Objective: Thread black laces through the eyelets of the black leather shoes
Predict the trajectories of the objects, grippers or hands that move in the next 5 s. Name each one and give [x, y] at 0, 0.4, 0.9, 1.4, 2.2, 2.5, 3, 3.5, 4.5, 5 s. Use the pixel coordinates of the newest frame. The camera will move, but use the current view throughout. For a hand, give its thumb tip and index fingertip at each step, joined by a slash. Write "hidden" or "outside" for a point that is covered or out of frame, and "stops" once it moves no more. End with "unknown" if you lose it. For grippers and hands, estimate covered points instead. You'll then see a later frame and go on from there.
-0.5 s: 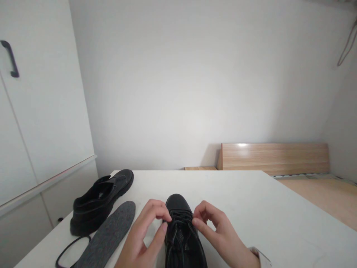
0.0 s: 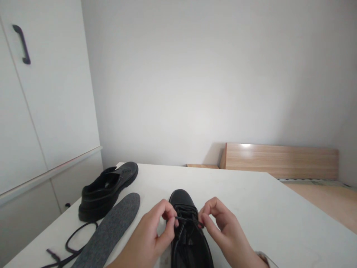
black shoelace: [187, 220] [188, 224] [187, 217] [188, 221] [185, 214] [186, 214] [187, 214] [188, 212] [190, 209] [193, 212]
left hand: [173, 220]/[174, 227] [175, 211]/[171, 219] [175, 215]/[176, 220] [177, 218]/[174, 223] [175, 212]/[176, 214] [175, 211]/[176, 218] [177, 217]/[178, 220] [171, 202]/[166, 207] [166, 202]/[167, 209] [159, 200]/[161, 240]
right hand: [201, 211]/[204, 220] [218, 198]/[210, 211] [197, 213]/[196, 216] [202, 209]/[204, 215] [195, 212]/[197, 215] [196, 210]/[199, 216] [200, 208]/[200, 208] [211, 204]/[210, 196] [220, 201]/[215, 190] [238, 199]/[233, 199]

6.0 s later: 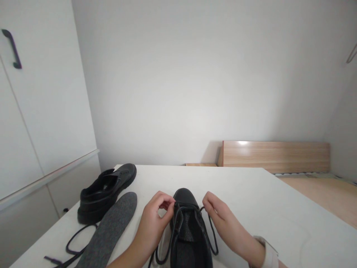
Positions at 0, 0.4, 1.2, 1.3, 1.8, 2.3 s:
black shoelace: [187, 208] [183, 206] [185, 202] [185, 204] [186, 179] [206, 208]
left hand: [174, 202]/[175, 207] [174, 202]/[177, 203] [169, 206]/[168, 206] [170, 211]/[168, 218] [145, 181]/[139, 192] [162, 189]/[160, 198]
right hand: [204, 199]/[209, 212] [208, 192]/[210, 204] [203, 205]/[201, 202] [200, 207]/[200, 210] [237, 177]/[236, 186] [264, 180]/[261, 179]

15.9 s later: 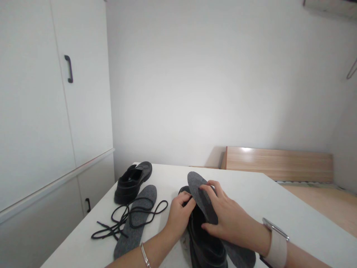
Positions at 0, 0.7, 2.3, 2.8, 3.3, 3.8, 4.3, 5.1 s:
black leather shoe: [204, 238] [203, 235] [200, 244] [199, 235] [200, 237] [199, 238] [200, 232] [202, 218]
black shoelace: [142, 211] [142, 211] [142, 211] [142, 211] [142, 211] [142, 210] [150, 201] [207, 203]
gray felt insole: [215, 214] [244, 237] hidden hidden hidden hidden hidden hidden
left hand: [198, 195]/[200, 206] [189, 190]/[185, 206] [192, 192]/[191, 205] [193, 194]/[194, 206] [179, 194]/[179, 188] [133, 207]/[130, 206] [142, 194]/[146, 194] [190, 185]/[191, 190]
right hand: [208, 223]/[200, 191] [247, 239]/[251, 255] [203, 235]/[198, 238] unknown

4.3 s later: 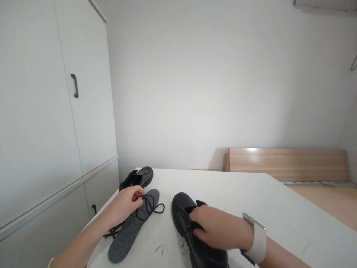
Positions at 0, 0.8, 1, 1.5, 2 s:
black leather shoe: [195, 234] [198, 220] stops
black shoelace: [148, 204] [202, 204] [194, 207] [190, 192] [166, 177]
left hand: [141, 198]/[145, 198] [185, 187]/[187, 192] [189, 206]/[182, 210] [183, 192]/[185, 198] [139, 164]/[141, 165]
right hand: [198, 230]/[193, 234] [217, 173]/[213, 173] [223, 171]/[217, 174] [203, 194]/[204, 196] [201, 199]/[202, 204]

